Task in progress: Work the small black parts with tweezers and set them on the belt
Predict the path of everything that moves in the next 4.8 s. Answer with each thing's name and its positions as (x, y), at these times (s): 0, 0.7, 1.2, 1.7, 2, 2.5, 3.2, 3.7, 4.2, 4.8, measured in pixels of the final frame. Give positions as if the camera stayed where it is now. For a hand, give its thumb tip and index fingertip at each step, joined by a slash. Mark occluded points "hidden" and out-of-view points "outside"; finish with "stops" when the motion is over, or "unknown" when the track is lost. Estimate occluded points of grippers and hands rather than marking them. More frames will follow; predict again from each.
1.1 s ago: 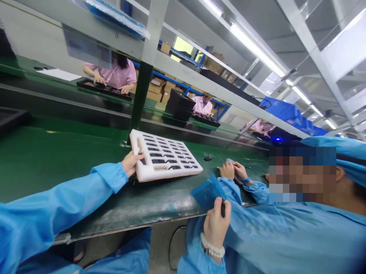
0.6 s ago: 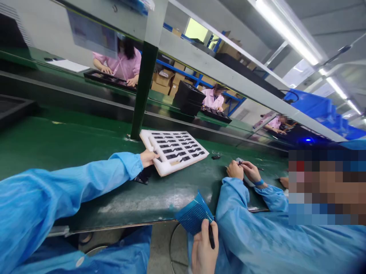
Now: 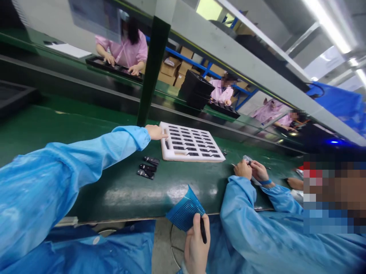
blue dotted film sheet: (185, 210) (154, 208) (147, 204) (121, 189) (130, 182) (119, 175) (129, 177) (134, 189) (123, 200) (111, 208)
black tweezers: (203, 229) (172, 221) (164, 212) (140, 183) (148, 177) (130, 192) (160, 189) (166, 186) (156, 185) (142, 188)
small black oblong part: (145, 174) hidden hidden hidden hidden (104, 166) (101, 171) (98, 170) stops
small black oblong part: (148, 167) (148, 167) (148, 167) (148, 167) (148, 167) (110, 156) (105, 156) stops
small black oblong part: (151, 161) (152, 170) (120, 160) (100, 158) (100, 158) (104, 149) stops
left hand: (169, 132)/(164, 135) (150, 181)/(160, 162) (118, 167)/(127, 160) (108, 189)/(114, 178) (107, 184)/(111, 182) (103, 167)/(104, 158) (111, 178)/(113, 162) (136, 182)/(139, 174) (130, 191)/(132, 181) (117, 192)/(118, 191)
right hand: (197, 215)/(199, 212) (163, 214)/(169, 203) (157, 204)/(160, 200) (127, 184)/(140, 170) (138, 178)/(147, 169) (123, 194)/(125, 189) (154, 182)/(158, 175) (159, 182)/(160, 178) (145, 183)/(146, 178) (130, 189)/(130, 186)

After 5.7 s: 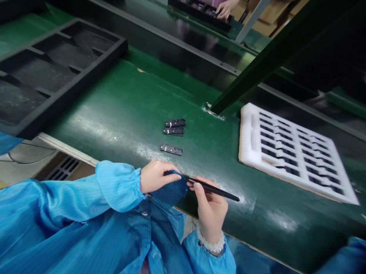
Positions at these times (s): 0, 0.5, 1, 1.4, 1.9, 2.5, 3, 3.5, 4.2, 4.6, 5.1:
blue dotted film sheet: (172, 190) (171, 191) (167, 186) (159, 179) (159, 179) (159, 179) (158, 179) (158, 174) (164, 170) (166, 178) (165, 183)
black tweezers: (210, 188) (210, 187) (220, 179) (206, 151) (201, 150) (201, 152) (199, 159) (189, 155) (210, 164) (217, 171) (202, 172)
small black oblong part: (171, 150) (171, 150) (171, 150) (174, 150) (175, 151) (176, 152) (176, 151) (172, 150) (196, 151) (194, 150) (194, 150)
left hand: (179, 176)/(180, 177) (179, 176)/(180, 177) (176, 175)/(176, 177) (167, 166)/(168, 168) (168, 166)/(168, 167) (168, 166)/(167, 167) (168, 165)/(167, 166) (166, 160)/(167, 159) (172, 160)/(171, 160) (173, 167)/(174, 163) (173, 169)/(172, 169)
right hand: (195, 182)/(194, 178) (194, 181)/(192, 178) (204, 172)/(202, 170) (191, 148)/(191, 149) (187, 146)/(187, 149) (187, 149)/(187, 150) (186, 155)/(187, 152) (178, 156)/(177, 152) (204, 159)/(207, 153) (207, 166)/(201, 159) (184, 168)/(184, 167)

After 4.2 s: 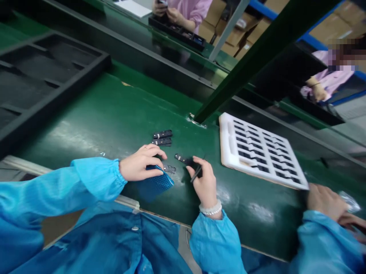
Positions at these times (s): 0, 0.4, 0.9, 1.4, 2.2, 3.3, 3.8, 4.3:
blue dotted film sheet: (154, 183) (157, 191) (156, 196) (155, 197) (156, 200) stops
black tweezers: (197, 171) (203, 178) (190, 181) (188, 178) (198, 167) (194, 166) (198, 175) (174, 181)
left hand: (162, 171)/(161, 172) (163, 179)/(164, 174) (163, 180)/(163, 180) (162, 180)/(163, 180) (163, 184)/(163, 185) (162, 184)/(160, 184) (163, 183)/(160, 184) (162, 187)/(162, 188)
right hand: (191, 167)/(194, 161) (194, 174)/(189, 167) (174, 178)/(174, 178) (174, 176)/(173, 175) (186, 163)/(186, 165) (179, 164)/(180, 166) (183, 171)/(184, 166) (170, 175)/(168, 168)

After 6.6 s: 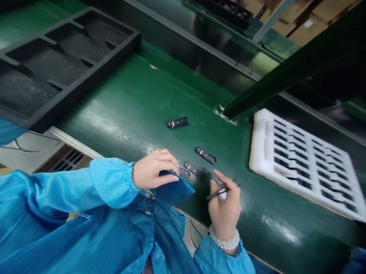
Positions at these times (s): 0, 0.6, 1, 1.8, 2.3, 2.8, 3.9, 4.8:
blue dotted film sheet: (174, 190) (173, 192) (171, 194) (171, 198) (171, 198) (170, 198) (173, 194) (170, 193)
black tweezers: (221, 191) (217, 195) (209, 188) (206, 185) (220, 182) (213, 177) (221, 194) (209, 191)
right hand: (211, 183)/(216, 175) (198, 188)/(198, 182) (190, 184)/(189, 179) (190, 181)/(189, 178) (206, 177)/(204, 175) (199, 172)/(199, 172) (205, 185)/(204, 181) (190, 186)/(190, 181)

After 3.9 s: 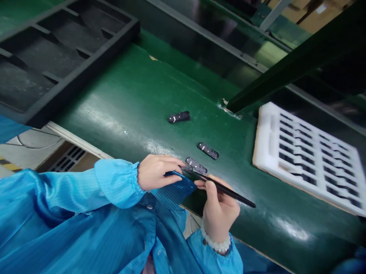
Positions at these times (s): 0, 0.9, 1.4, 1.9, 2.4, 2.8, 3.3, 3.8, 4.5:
black tweezers: (224, 190) (211, 186) (210, 185) (214, 187) (237, 183) (234, 178) (233, 176) (233, 177) (235, 191)
right hand: (207, 180)/(206, 176) (192, 182)/(192, 177) (191, 181)/(190, 177) (194, 182)/(193, 177) (223, 175)/(220, 174) (219, 169)/(217, 170) (218, 168)/(216, 169) (217, 169)/(216, 169) (221, 180)/(226, 169)

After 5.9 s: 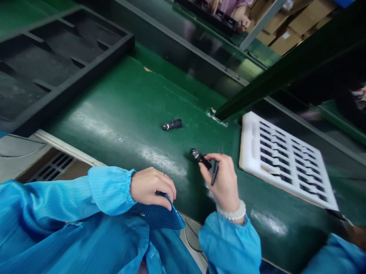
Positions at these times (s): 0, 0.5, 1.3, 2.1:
blue dotted film sheet: (164, 214) (161, 214) (162, 214) (174, 200)
black tweezers: (215, 172) (184, 128) (209, 181) (226, 201)
small black oblong part: (172, 125) (172, 126) (191, 174) (185, 178)
left hand: (173, 208)/(172, 207) (175, 208)/(171, 204) (173, 209)/(171, 205) (181, 187)/(179, 184)
right hand: (201, 164)/(204, 157) (181, 132)/(176, 124) (194, 183)/(199, 174) (217, 197)/(211, 187)

